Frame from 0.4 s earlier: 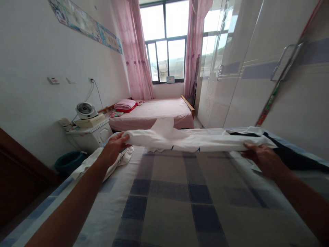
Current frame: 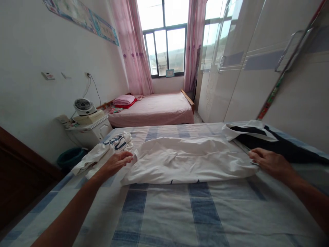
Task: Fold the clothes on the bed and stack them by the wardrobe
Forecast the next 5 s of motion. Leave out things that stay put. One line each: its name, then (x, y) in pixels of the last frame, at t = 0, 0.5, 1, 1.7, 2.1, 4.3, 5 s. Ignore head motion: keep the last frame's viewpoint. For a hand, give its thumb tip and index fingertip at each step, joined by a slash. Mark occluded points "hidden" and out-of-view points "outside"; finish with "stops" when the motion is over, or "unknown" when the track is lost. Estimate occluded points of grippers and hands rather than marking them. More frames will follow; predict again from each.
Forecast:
white T-shirt with dark line print: (189, 160) (187, 161) (187, 178) (181, 180) (184, 179) (189, 172) (189, 173)
left hand: (134, 159)/(134, 159) (151, 157)/(151, 156) (135, 170)/(140, 170) (154, 146)/(152, 146) (146, 142)/(144, 143) (134, 176)/(135, 175) (132, 155)/(130, 156)
right hand: (247, 155)/(248, 157) (225, 156)/(222, 154) (256, 160)/(254, 157) (214, 138)/(214, 138) (225, 132)/(227, 130) (252, 167)/(251, 165) (246, 157)/(246, 156)

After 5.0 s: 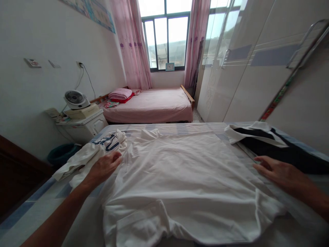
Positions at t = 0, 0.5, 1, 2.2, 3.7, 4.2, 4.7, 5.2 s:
white T-shirt with dark line print: (188, 177) (179, 172) (181, 171) (186, 171) (188, 172) (189, 175) (191, 169) (188, 157)
left hand: (124, 159)/(122, 159) (144, 138)/(139, 138) (144, 124)/(143, 126) (152, 123)/(152, 123) (137, 188)/(141, 176) (127, 241)/(136, 218) (128, 175)/(127, 171) (132, 172)/(132, 161)
right hand: (252, 164)/(251, 162) (211, 133)/(208, 130) (219, 125)/(218, 124) (217, 127)/(216, 127) (241, 180)/(234, 169) (279, 221)/(270, 214) (271, 177)/(269, 174) (250, 163)/(250, 159)

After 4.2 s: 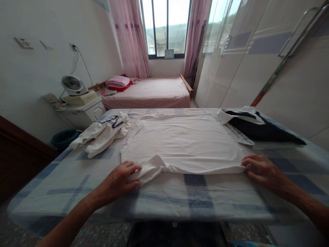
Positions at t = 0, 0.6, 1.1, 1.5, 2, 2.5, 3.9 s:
white T-shirt with dark line print: (184, 142) (186, 136) (183, 131) (182, 133) (181, 135) (183, 133) (181, 132)
left hand: (137, 181)/(142, 170) (136, 137)/(135, 136) (138, 140)/(136, 135) (135, 143)/(133, 137) (146, 135)/(143, 134) (149, 133)/(147, 131) (141, 127)/(144, 121)
right hand: (247, 171)/(242, 168) (245, 142)/(246, 141) (233, 136)/(235, 134) (237, 144)/(237, 139) (221, 133)/(216, 131) (223, 134)/(220, 133) (224, 128)/(223, 127)

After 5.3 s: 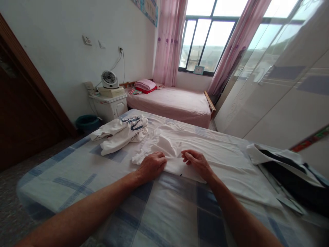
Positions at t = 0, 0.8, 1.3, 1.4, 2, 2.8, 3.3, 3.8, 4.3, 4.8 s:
left hand: (166, 163)/(165, 166) (164, 162)/(170, 158) (164, 161)/(167, 152) (162, 157)/(165, 150) (161, 149)/(163, 149) (163, 155)/(164, 149) (171, 153)/(174, 152) (172, 154)/(173, 148) stops
right hand: (185, 153)/(182, 154) (180, 143)/(181, 146) (183, 152)/(182, 152) (183, 159)/(180, 162) (183, 155)/(180, 157) (183, 156)/(178, 149) (186, 155)/(183, 154) (186, 155)/(183, 154) (189, 156)/(185, 154) (189, 156)/(185, 155)

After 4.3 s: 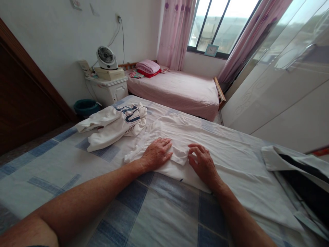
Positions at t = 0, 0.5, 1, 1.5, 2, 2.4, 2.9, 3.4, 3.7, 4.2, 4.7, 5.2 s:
left hand: (172, 153)/(173, 144) (172, 153)/(173, 144) (172, 152)/(169, 139) (166, 129)/(166, 123) (173, 118)/(180, 113) (172, 113)/(173, 113) (151, 142)/(156, 144) (163, 134)/(164, 135) (151, 127)/(151, 127) (156, 130)/(156, 123) (152, 128)/(154, 127) (154, 123)/(154, 125)
right hand: (192, 156)/(188, 154) (192, 156)/(188, 156) (178, 165)/(177, 150) (229, 150)/(228, 142) (249, 145)/(241, 141) (257, 145)/(253, 143) (269, 183)/(263, 180) (258, 168)/(251, 161) (217, 157)/(212, 150) (176, 139)/(174, 131) (184, 157)/(179, 157) (198, 140)/(197, 141)

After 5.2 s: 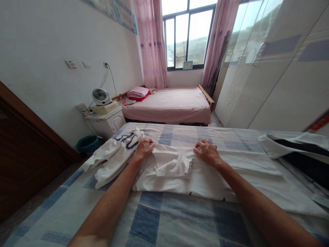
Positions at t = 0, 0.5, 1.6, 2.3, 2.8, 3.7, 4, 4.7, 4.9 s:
left hand: (153, 144)/(153, 145) (165, 150)/(167, 144) (155, 169)/(166, 165) (163, 152)/(163, 143) (162, 151)/(164, 147) (163, 156)/(165, 149) (164, 157)/(163, 147) (171, 166)/(174, 157) (173, 164)/(175, 153)
right hand: (196, 148)/(196, 149) (193, 149)/(192, 143) (192, 163)/(183, 159) (189, 156)/(188, 144) (188, 157)/(186, 157) (192, 156)/(190, 151) (197, 156)/(196, 147) unknown

